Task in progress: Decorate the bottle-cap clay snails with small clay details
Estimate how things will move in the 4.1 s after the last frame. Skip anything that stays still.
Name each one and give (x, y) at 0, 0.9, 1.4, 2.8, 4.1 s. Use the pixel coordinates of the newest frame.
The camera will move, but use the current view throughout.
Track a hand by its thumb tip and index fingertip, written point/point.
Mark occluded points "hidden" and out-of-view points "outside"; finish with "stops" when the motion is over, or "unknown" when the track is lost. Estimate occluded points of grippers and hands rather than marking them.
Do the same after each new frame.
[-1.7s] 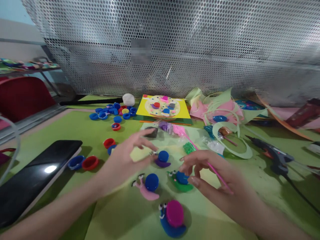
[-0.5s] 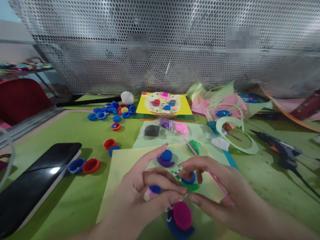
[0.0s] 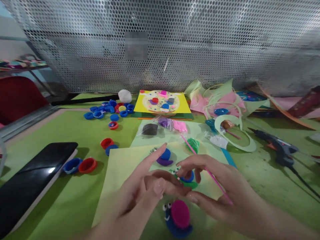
pink plastic sculpting tool: (207, 170) (218, 169) (210, 175) (212, 162) (235, 213)
left hand: (158, 179)/(163, 147) (160, 199)/(165, 146) (166, 222)/(172, 152) (173, 213)/(171, 155) (163, 187)/(156, 143)
right hand: (186, 190)/(180, 169) (186, 197)/(186, 169) (182, 215)/(183, 174) (185, 210)/(185, 162) (242, 231)/(219, 220)

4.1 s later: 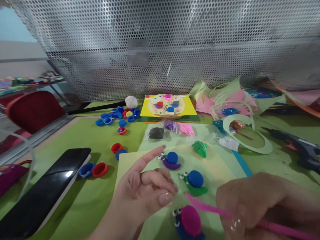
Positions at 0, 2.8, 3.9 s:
pink plastic sculpting tool: (247, 221) (239, 199) (226, 199)
left hand: (170, 191)/(162, 148) outside/(177, 162) outside/(182, 162)
right hand: outside/(230, 228) (228, 194)/(226, 220) (218, 189)/(227, 221)

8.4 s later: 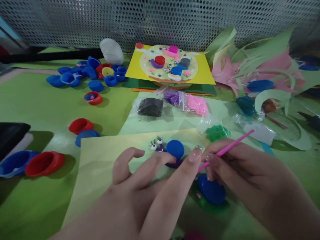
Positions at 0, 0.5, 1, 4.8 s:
pink plastic sculpting tool: (222, 152) (227, 158) (228, 158) (264, 145)
right hand: (205, 154)/(207, 171) (208, 161)/(209, 173) (209, 160)/(209, 173) (251, 137)/(221, 132)

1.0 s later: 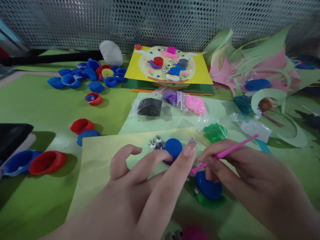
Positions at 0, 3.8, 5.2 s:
pink plastic sculpting tool: (223, 155) (257, 142) (242, 148)
left hand: outside/(187, 152) (103, 140)/(141, 99) unknown
right hand: (206, 157)/(206, 169) (245, 134)/(217, 130) (233, 145)/(207, 140)

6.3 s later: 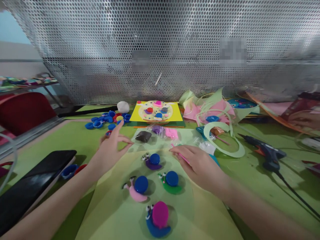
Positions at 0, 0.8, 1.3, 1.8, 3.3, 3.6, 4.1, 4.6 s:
pink plastic sculpting tool: (184, 159) (186, 156) (177, 164) (173, 171) (175, 173) (178, 170) (181, 165) (176, 173)
left hand: (130, 141)/(128, 123) (143, 165)/(139, 137) (149, 183)/(145, 151) (151, 195)/(149, 158) (153, 200)/(146, 188) (147, 194)/(150, 179) (153, 199)/(146, 195) (158, 207)/(150, 193)
right hand: (179, 155)/(169, 154) (182, 153)/(170, 158) (180, 167)/(170, 169) (177, 169)/(167, 178) (177, 170)/(166, 185) (180, 168)/(172, 183) (183, 161)/(174, 172) (179, 170)/(170, 185)

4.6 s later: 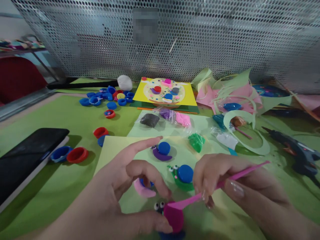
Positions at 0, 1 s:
pink plastic sculpting tool: (219, 185) (199, 192)
left hand: (178, 223)/(165, 198) outside/(173, 208)
right hand: (223, 181)/(208, 205) (200, 176)/(193, 199)

